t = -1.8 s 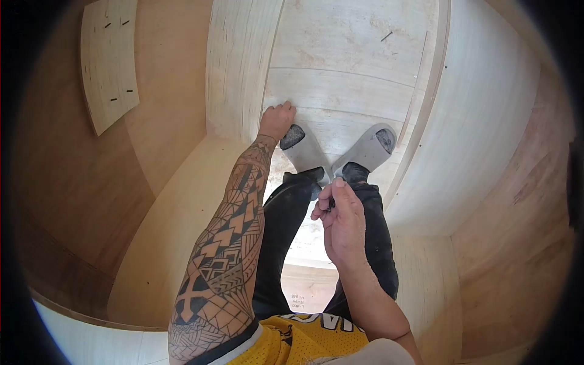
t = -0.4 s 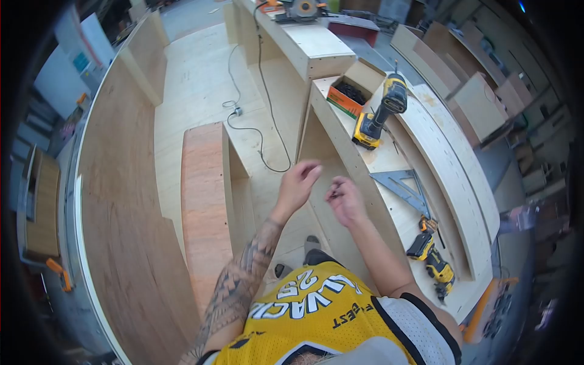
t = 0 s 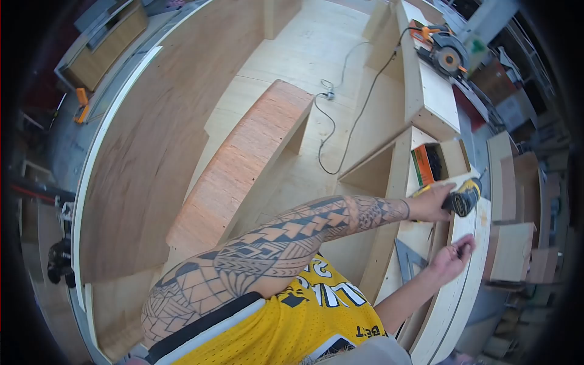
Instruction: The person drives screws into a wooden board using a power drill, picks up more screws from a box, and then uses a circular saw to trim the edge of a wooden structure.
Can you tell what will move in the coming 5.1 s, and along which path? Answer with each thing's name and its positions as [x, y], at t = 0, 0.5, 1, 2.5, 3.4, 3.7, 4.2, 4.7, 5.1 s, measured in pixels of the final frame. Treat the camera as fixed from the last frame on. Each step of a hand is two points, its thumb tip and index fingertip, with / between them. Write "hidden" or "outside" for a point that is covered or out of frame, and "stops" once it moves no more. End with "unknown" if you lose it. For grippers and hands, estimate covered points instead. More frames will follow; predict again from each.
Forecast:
yellow and black cordless drill: [454, 198] [415, 160] [198, 206] [200, 285] [192, 272] [193, 271] [196, 267] stops
handful of black screws: [459, 250] [474, 206] [269, 168] [231, 259] [231, 258] hidden hidden hidden hidden
black screw: hidden hidden [259, 149] [217, 249] stops
left hand: [447, 215]/[454, 183] [425, 190]/[423, 167] [213, 218]/[204, 203] [211, 284]/[206, 284] [203, 275]/[199, 274] [203, 274]/[199, 271] [207, 270]/[202, 268] [208, 271]/[206, 270] [209, 270]/[208, 276]
right hand: [468, 245]/[472, 240] [487, 195]/[486, 187] [269, 149]/[265, 150] [219, 252]/[219, 255] [219, 249]/[219, 254] [239, 222]/[246, 231] [239, 213]/[249, 216] [240, 214]/[250, 217] [244, 214]/[250, 219]

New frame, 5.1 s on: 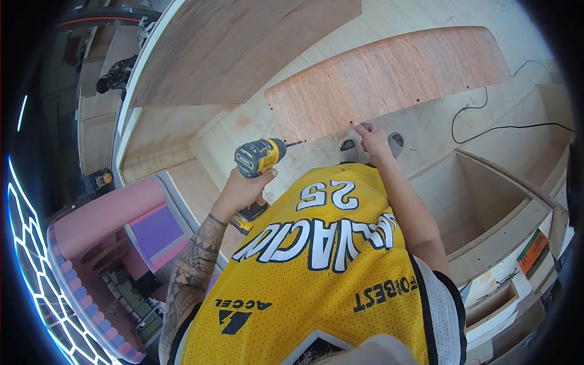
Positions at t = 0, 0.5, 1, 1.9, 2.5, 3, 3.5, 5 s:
yellow and black cordless drill: [259, 160] [269, 148] [310, 144] [350, 123] [376, 102] [380, 100] [375, 100] [332, 131]
handful of black screws: hidden [387, 143] [387, 135] [382, 127] hidden hidden hidden hidden
black screw: hidden hidden [390, 121] [399, 112] [403, 111] [403, 111] [403, 111] [365, 127]
left hand: [274, 173]/[269, 175] [286, 161]/[281, 153] [325, 163]/[320, 149] [356, 142]/[351, 126] [381, 119]/[376, 102] [384, 116]/[378, 103] [381, 118]/[374, 104] [327, 143]/[325, 129]
right hand: [354, 121]/[356, 128] [384, 130]/[383, 124] [390, 117]/[385, 110] [388, 108]/[384, 108] [410, 108]/[402, 115] [412, 97]/[415, 103] [413, 97]/[417, 103] [358, 130]/[365, 121]

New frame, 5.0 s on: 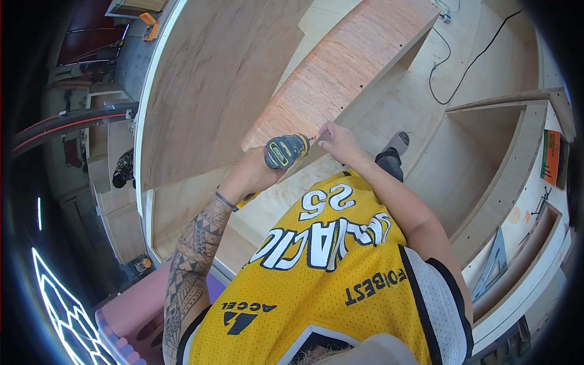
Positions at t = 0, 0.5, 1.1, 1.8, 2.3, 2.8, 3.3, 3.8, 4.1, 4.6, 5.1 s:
yellow and black cordless drill: [286, 152] [268, 147] [289, 98] [335, 86] [344, 79] [339, 73] [320, 64] [305, 43] [333, 35] [330, 56] [337, 17]
handful of black screws: hidden hidden hidden hidden hidden hidden hidden hidden hidden [514, 152] [432, 36]
black screw: [318, 136] [316, 138] [372, 105] [396, 82] [383, 76] [375, 80] [366, 78] [451, 76] [547, 194] hidden hidden
left hand: [284, 164]/[281, 154] [271, 164]/[269, 153] [305, 115]/[301, 112] [341, 98]/[332, 89] [347, 90]/[340, 85] [336, 86]/[332, 77] [327, 81]/[318, 78] [322, 71]/[334, 57] [342, 62]/[353, 50] [338, 78]/[340, 68] [358, 35]/[355, 28]
right hand: [321, 141]/[324, 131] [315, 138]/[317, 131] [373, 97]/[370, 100] [387, 83]/[388, 89] [373, 83]/[372, 84] [367, 87]/[366, 85] [360, 86]/[359, 84] [444, 88]/[447, 89] [543, 196]/[542, 197] [527, 146]/[525, 134] [430, 20]/[426, 19]

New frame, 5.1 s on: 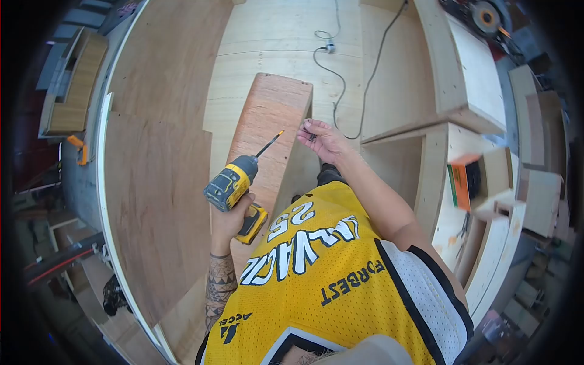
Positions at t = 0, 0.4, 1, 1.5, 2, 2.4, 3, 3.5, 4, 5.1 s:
yellow and black cordless drill: [232, 184] [256, 138] [271, 108] [279, 99] [282, 78] [284, 86] [259, 93] [254, 120] [257, 120] [277, 91]
handful of black screws: [312, 137] [305, 114] [302, 114] [302, 114] hidden hidden hidden hidden [311, 122] hidden
black screw: [304, 122] [299, 105] [301, 100] [302, 100] [300, 100] [300, 100] [299, 99] [305, 105] [302, 108] [297, 103]
left hand: [251, 194]/[247, 186] [272, 148]/[268, 140] [281, 117]/[276, 113] [289, 110]/[281, 103] [288, 90]/[280, 86] [285, 97]/[279, 91] [272, 100]/[263, 100] [272, 127]/[268, 128] [276, 128]/[272, 127] [291, 101]/[281, 98]
right hand: [307, 122]/[304, 119] [302, 98]/[298, 100] [302, 97]/[299, 99] [302, 97]/[299, 99] [291, 119]/[300, 129] [290, 123]/[300, 131] [302, 95]/[303, 95] [315, 102]/[311, 103] [307, 100]/[302, 101] [302, 97]/[296, 96]

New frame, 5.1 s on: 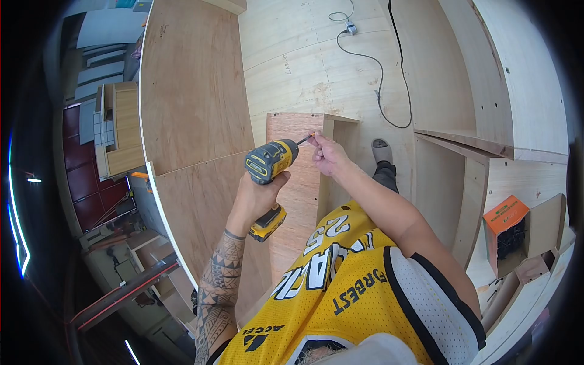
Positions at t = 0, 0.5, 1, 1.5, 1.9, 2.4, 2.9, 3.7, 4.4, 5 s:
yellow and black cordless drill: [271, 163] [268, 152] [272, 164] [267, 165] [268, 161] [269, 148] [265, 150] [276, 148] [250, 223] [270, 290]
left hand: [286, 172]/[279, 167] [282, 161]/[275, 158] [286, 177]/[281, 169] [281, 176]/[275, 169] [283, 173]/[276, 168] [281, 160]/[273, 155] [279, 161]/[273, 156] [285, 157]/[281, 149] [266, 224]/[266, 225] [279, 291]/[275, 286]
right hand: [317, 130]/[311, 130] [314, 158]/[327, 158] [327, 142]/[334, 136] [317, 130]/[319, 128] [317, 131]/[320, 129] [318, 131]/[321, 129] [312, 160]/[328, 147] [312, 162]/[329, 151] [340, 160]/[336, 155] [305, 216]/[302, 215]

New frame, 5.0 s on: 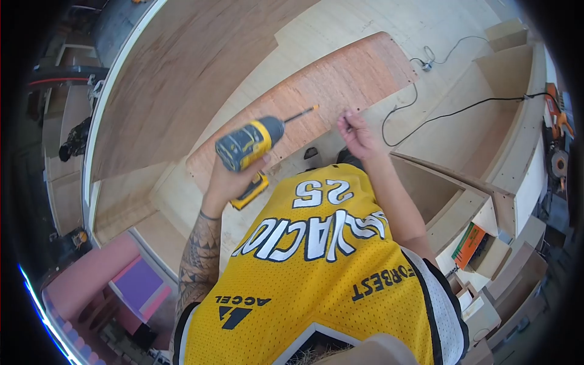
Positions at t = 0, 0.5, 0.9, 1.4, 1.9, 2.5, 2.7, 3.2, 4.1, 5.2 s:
yellow and black cordless drill: [248, 146] [276, 156] [305, 138] [321, 121] [330, 110] [331, 109] [328, 108] [329, 109] [338, 116] [343, 110]
handful of black screws: [350, 128] [340, 138] [340, 133] [342, 132] [342, 130] [339, 126] [338, 126] [339, 129] hidden hidden
black screw: hidden [337, 125] [342, 119] [347, 117] [346, 116] [357, 117] [357, 116] [360, 118] [351, 118] [351, 118]
left hand: [266, 156]/[257, 146] [291, 168]/[286, 155] [315, 152]/[310, 141] [328, 136]/[322, 124] [337, 124]/[329, 112] [336, 123]/[331, 111] [333, 124]/[328, 112] [336, 125]/[330, 113] [341, 129]/[337, 119] [348, 130]/[338, 119]
right hand: [349, 111]/[345, 108] [341, 119]/[335, 119] [345, 115]/[339, 115] [348, 115]/[343, 114] [349, 114]/[344, 113] [350, 110]/[343, 109] [349, 110]/[343, 108] [350, 114]/[345, 111] [368, 100]/[371, 111] [366, 99]/[372, 107]

